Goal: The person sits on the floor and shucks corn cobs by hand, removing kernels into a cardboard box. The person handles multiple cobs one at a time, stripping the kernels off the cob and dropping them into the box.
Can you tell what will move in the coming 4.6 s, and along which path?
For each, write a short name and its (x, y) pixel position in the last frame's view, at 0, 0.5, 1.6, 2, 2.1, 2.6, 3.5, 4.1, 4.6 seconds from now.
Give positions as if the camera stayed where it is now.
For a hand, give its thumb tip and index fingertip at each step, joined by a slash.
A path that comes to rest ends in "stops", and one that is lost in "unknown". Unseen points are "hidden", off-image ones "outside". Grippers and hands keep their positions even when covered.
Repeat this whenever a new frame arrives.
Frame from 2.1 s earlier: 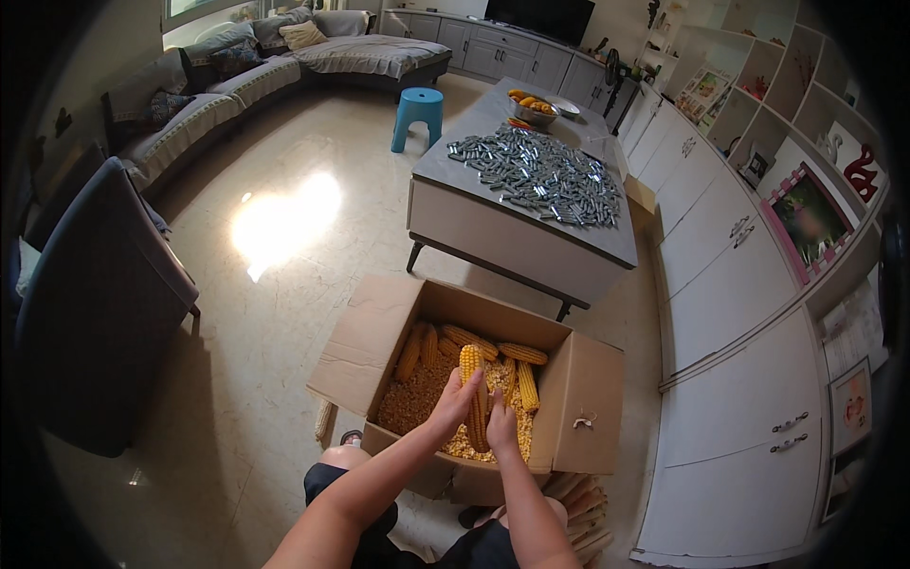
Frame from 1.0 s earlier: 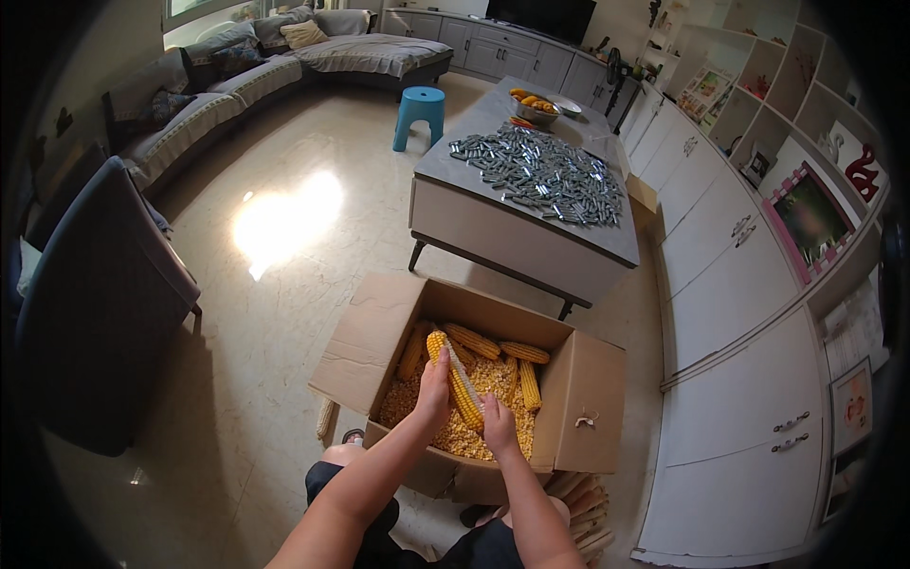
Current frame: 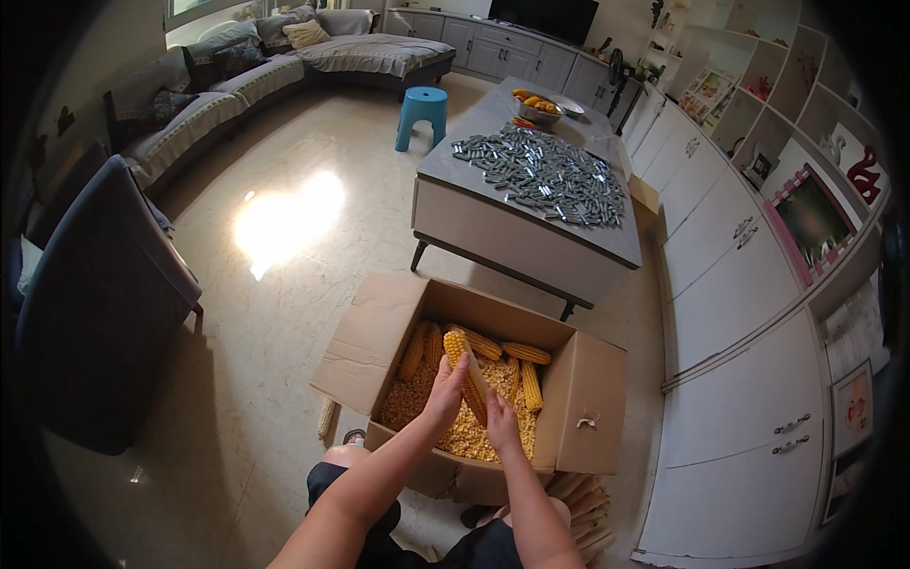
left hand: (462, 356)/(469, 353) (454, 349)/(455, 353) (463, 350)/(459, 356) (464, 354)/(460, 354) (467, 355)/(462, 354) (474, 363)/(465, 356) (481, 371)/(471, 362) stops
right hand: (488, 393)/(488, 386) (454, 413)/(471, 403) (451, 415)/(462, 407) (452, 412)/(460, 406) (452, 412)/(460, 408) (458, 409)/(461, 408) (473, 400)/(465, 402) (489, 395)/(475, 404) (490, 392)/(477, 401)

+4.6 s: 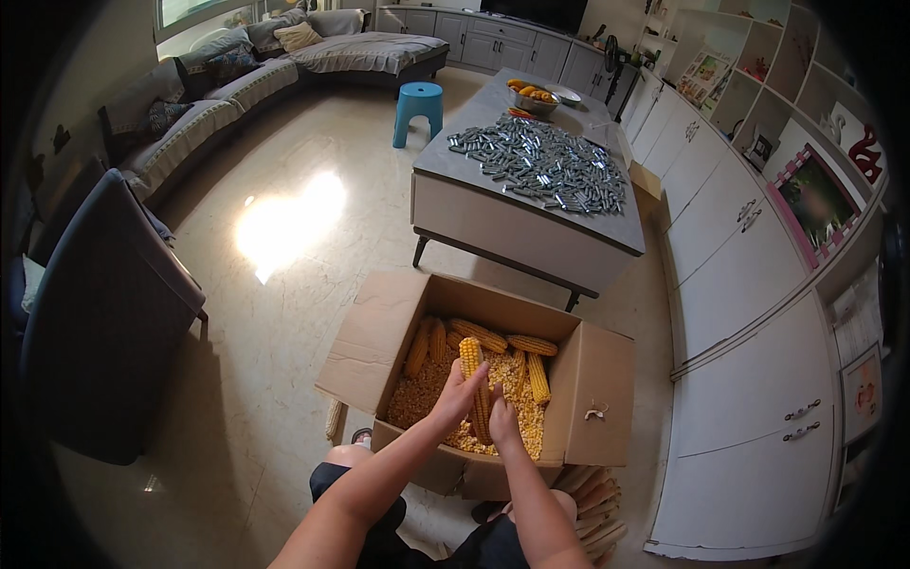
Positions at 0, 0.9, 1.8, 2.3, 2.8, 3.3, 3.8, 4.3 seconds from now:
yellow corn cob: (476, 390) (460, 376) (455, 374) (467, 375) (456, 383) stops
left hand: (484, 365)/(480, 364) (449, 345)/(453, 350) (437, 340)/(446, 346) (457, 346)/(468, 348) (445, 335)/(453, 344) (443, 336)/(457, 341) (460, 344)/(453, 347) (464, 350)/(460, 347)
right hand: (496, 387)/(483, 395) (490, 387)/(477, 394) (497, 384)/(477, 396) (483, 388)/(473, 387) (462, 400)/(465, 396) (468, 397)/(462, 396) (463, 402)/(460, 399) (470, 396)/(461, 393)

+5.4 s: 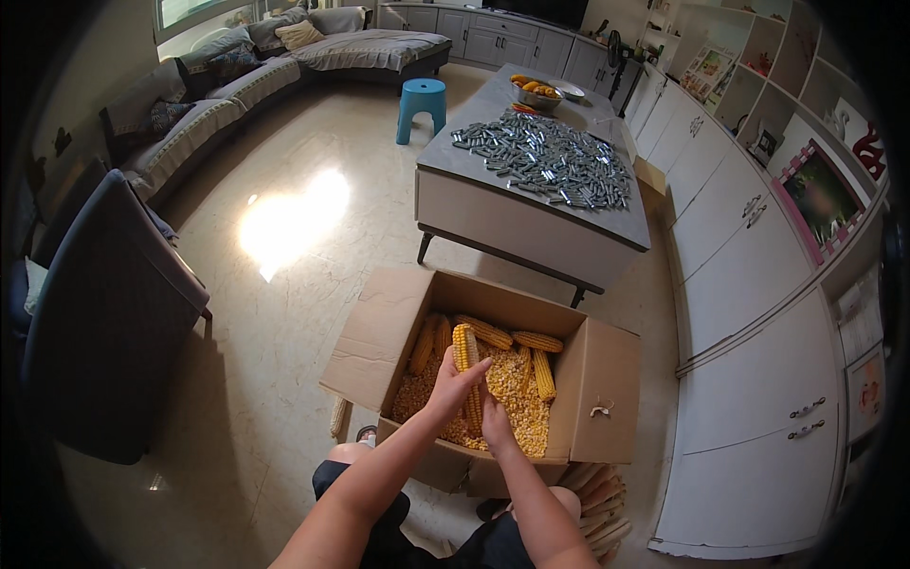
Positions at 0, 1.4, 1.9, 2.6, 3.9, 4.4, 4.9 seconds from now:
left hand: (486, 362)/(476, 350) (458, 345)/(462, 350) (453, 343)/(459, 349) (471, 354)/(476, 353) (469, 346)/(472, 348) (462, 343)/(469, 349) (478, 355)/(475, 349)
right hand: (485, 389)/(470, 390) (481, 388)/(474, 398) (500, 380)/(478, 400) (507, 375)/(487, 389) (478, 393)/(471, 392) (477, 393)/(468, 393) (490, 389)/(472, 387)

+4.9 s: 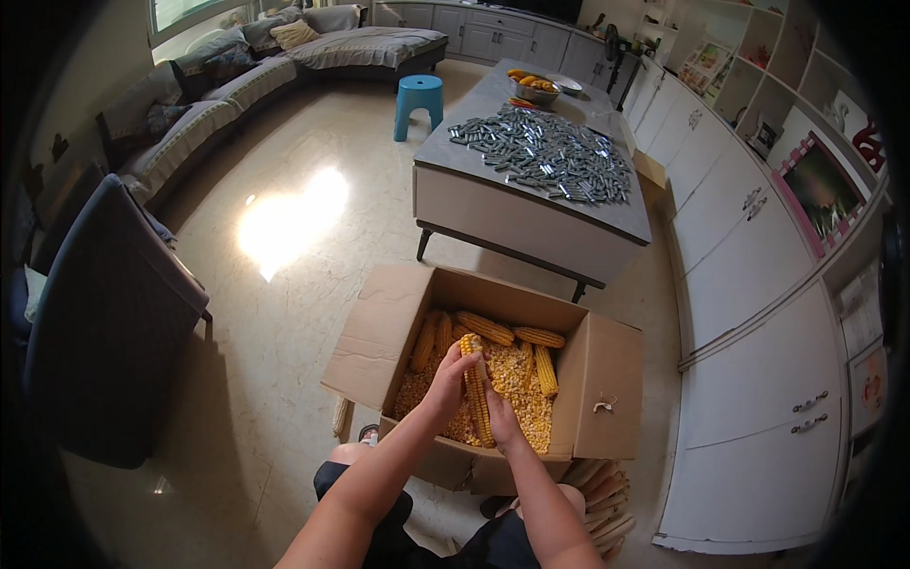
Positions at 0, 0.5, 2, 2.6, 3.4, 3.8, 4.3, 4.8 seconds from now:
yellow corn cob: (478, 388) (477, 389) (486, 392) (472, 381) (462, 374) stops
left hand: (477, 352)/(474, 347) (484, 359)/(476, 354) (487, 362)/(486, 365) (467, 347)/(467, 352) (438, 335)/(447, 339) (434, 334)/(443, 339) (425, 334)/(435, 341) (444, 340)/(443, 345)

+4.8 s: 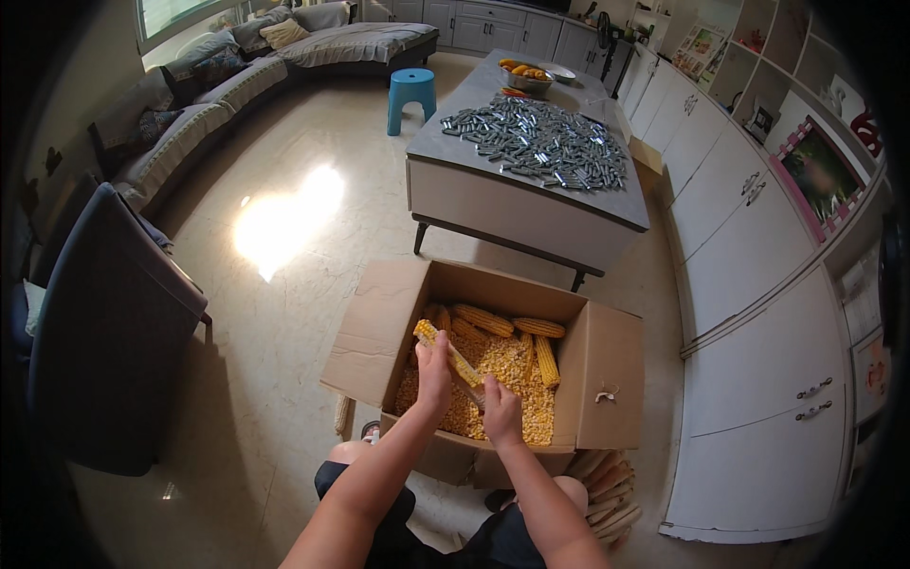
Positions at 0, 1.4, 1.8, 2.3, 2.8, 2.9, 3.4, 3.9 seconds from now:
yellow corn cob: (455, 364) (483, 377) (483, 381) (484, 385) stops
left hand: (442, 334)/(441, 338) (468, 339)/(478, 343) (458, 334)/(479, 325) (458, 334)/(482, 332) (462, 337)/(479, 339) (463, 339)/(477, 339) (471, 342)/(477, 335) (474, 344)/(480, 334)

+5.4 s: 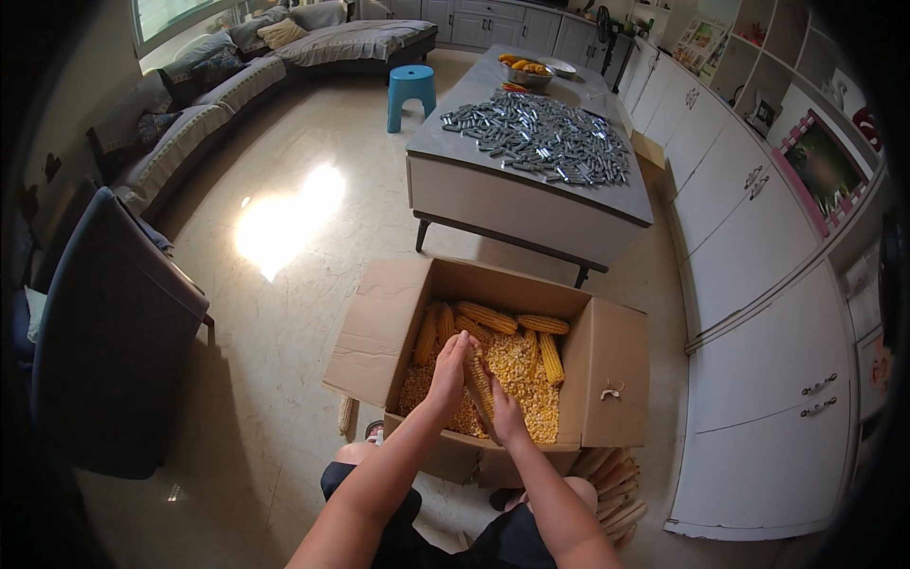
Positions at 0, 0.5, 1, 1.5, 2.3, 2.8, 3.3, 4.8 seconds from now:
yellow corn cob: (481, 388) (489, 389) (489, 386) (487, 381) (489, 379) (487, 387) (497, 381) (508, 358)
left hand: (469, 337)/(475, 342) (476, 339)/(489, 333) (473, 341)/(472, 339) (465, 335)/(463, 336) (469, 341)/(463, 339) (459, 338)/(456, 346) (490, 351)/(498, 364) (493, 358)/(504, 360)
right hand: (495, 382)/(482, 384) (506, 381)/(486, 374) (502, 378)/(487, 400) (504, 379)/(490, 394) (504, 375)/(499, 393) (502, 379)/(487, 384) (514, 370)/(487, 379) (505, 369)/(512, 378)

